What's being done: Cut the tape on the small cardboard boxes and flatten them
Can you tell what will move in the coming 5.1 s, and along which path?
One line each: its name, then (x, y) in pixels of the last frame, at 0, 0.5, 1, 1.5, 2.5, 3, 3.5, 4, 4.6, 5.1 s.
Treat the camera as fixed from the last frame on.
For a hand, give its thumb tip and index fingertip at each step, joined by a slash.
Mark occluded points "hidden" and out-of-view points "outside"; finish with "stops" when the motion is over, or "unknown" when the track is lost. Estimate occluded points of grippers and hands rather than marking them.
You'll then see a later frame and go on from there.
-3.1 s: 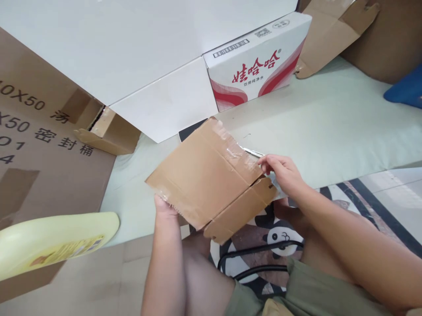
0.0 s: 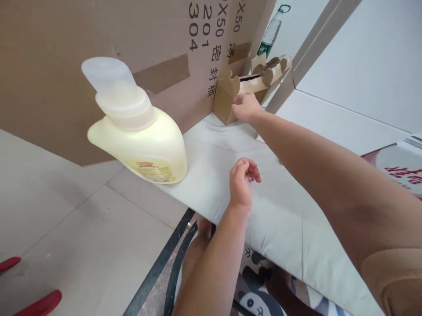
small brown cardboard box: (239, 99) (237, 111) (306, 248) (327, 232) (293, 179) (293, 192) (286, 182) (284, 190) (281, 188) (277, 190)
white utility knife: (374, 258) (374, 258) (374, 258) (374, 258) (374, 258) (374, 258) (385, 250) (398, 269) (401, 269) (395, 268)
left hand: (246, 164)/(254, 168) (223, 164)/(228, 173) (313, 180)/(299, 159) (307, 177)/(303, 167) (319, 200)/(309, 198) (319, 208)/(301, 197) (308, 195)/(300, 186) (306, 202)/(296, 192) (300, 199)/(290, 189) (294, 198)/(285, 189)

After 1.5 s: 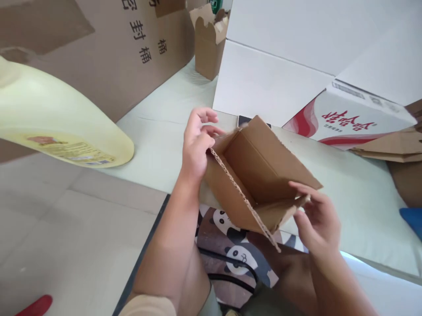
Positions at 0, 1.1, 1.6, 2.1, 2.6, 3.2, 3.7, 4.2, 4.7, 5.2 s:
small brown cardboard box: (260, 180) (245, 144) (246, 156) (240, 148) (240, 156) (237, 155) (234, 158) (236, 160) (237, 158) (241, 158)
white utility knife: (306, 196) (306, 196) (306, 196) (313, 185) (316, 195) (321, 195) (321, 196) (318, 198) (327, 200) (332, 201)
left hand: (221, 129)/(219, 121) (254, 155)/(251, 156) (250, 161)/(243, 157) (241, 151)/(242, 147) (240, 158)/(240, 153) (236, 157)/(236, 152) (233, 157)/(232, 153) (237, 160)/(235, 153) (238, 157)/(237, 153) (246, 158)/(244, 154)
right hand: (290, 210)/(295, 192) (314, 218)/(312, 182) (312, 205)/(303, 189) (311, 194)/(306, 190) (315, 205)/(302, 188) (317, 205)/(303, 189) (315, 205)/(302, 188) (309, 205)/(296, 188) (315, 207)/(298, 189) (316, 207)/(298, 188)

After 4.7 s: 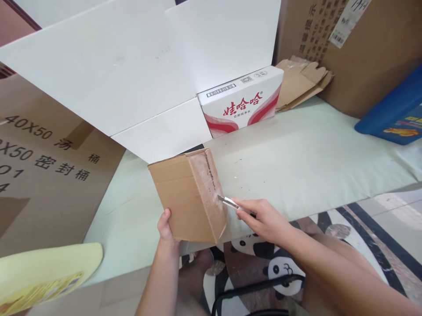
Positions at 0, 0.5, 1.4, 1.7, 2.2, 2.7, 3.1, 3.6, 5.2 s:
small brown cardboard box: (188, 197) (188, 195) (188, 192) (187, 189) (167, 179) (214, 169) (210, 172) (194, 173) (217, 176)
white utility knife: (233, 205) (233, 204) (234, 204) (235, 205) (248, 190) (246, 203) stops
left hand: (167, 209)/(175, 199) (169, 207)/(177, 198) (171, 206)/(177, 198) (170, 207)/(177, 197) (154, 203)/(169, 187) (192, 205)/(196, 197) (200, 217)/(185, 190) (172, 198)/(170, 193) (181, 211)/(183, 209)
right hand: (238, 211)/(224, 200) (238, 211)/(223, 200) (242, 212)/(228, 203) (245, 213)/(230, 204) (254, 200)/(242, 191) (238, 211)/(231, 182) (236, 215)/(227, 189) (230, 222)/(221, 210) (245, 191)/(248, 180)

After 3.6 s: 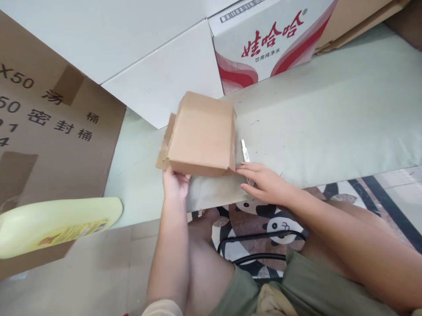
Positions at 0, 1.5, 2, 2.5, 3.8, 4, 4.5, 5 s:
small brown cardboard box: (200, 136) (225, 141) (220, 175) (219, 173) (364, 7) stops
smartphone with pale case: (186, 117) (186, 117) (186, 117) (186, 117) (186, 117) (186, 117) (189, 120) (195, 122)
left hand: (178, 158)/(176, 154) (188, 171)/(191, 170) unknown
right hand: (241, 184)/(231, 172) (262, 151)/(267, 141) (271, 148)/(259, 153) (283, 135)/(273, 143) (331, 69)/(335, 70) (258, 122)/(259, 121) (200, 128)/(195, 120) (200, 132)/(199, 115)

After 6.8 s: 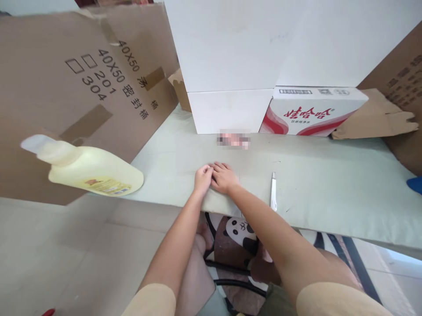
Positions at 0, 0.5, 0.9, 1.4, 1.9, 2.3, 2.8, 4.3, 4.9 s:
small brown cardboard box: (181, 90) (181, 90) (162, 107) (151, 146) (239, 206) (247, 199) (261, 190) (258, 183) (263, 183)
left hand: (212, 169)/(209, 174) (177, 129)/(176, 127) (160, 112)/(159, 106) (143, 149)/(145, 149) (205, 210)/(205, 214) (219, 205)/(214, 208) (224, 187)/(224, 200) (250, 190)/(248, 159) (251, 208)/(260, 165)
right hand: (209, 179)/(207, 169) (210, 179)/(205, 171) (210, 179)/(206, 171) (224, 193)/(219, 182) (296, 266)/(291, 242) (285, 244)/(280, 229) (300, 242)/(294, 233) (281, 215)/(285, 194) (282, 205)/(281, 193)

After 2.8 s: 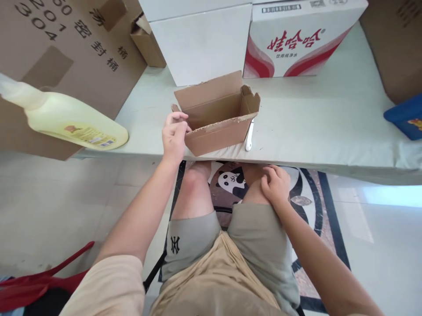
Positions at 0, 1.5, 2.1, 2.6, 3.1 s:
small brown cardboard box: (216, 118) (220, 121) (225, 117) (226, 112) (228, 117)
left hand: (182, 118)/(188, 134) (215, 127)/(213, 97) (217, 143)/(223, 100) (216, 136)/(226, 91) (217, 129)/(227, 88)
right hand: (265, 175)/(262, 169) (247, 151)/(251, 133) (252, 146)/(254, 136) stops

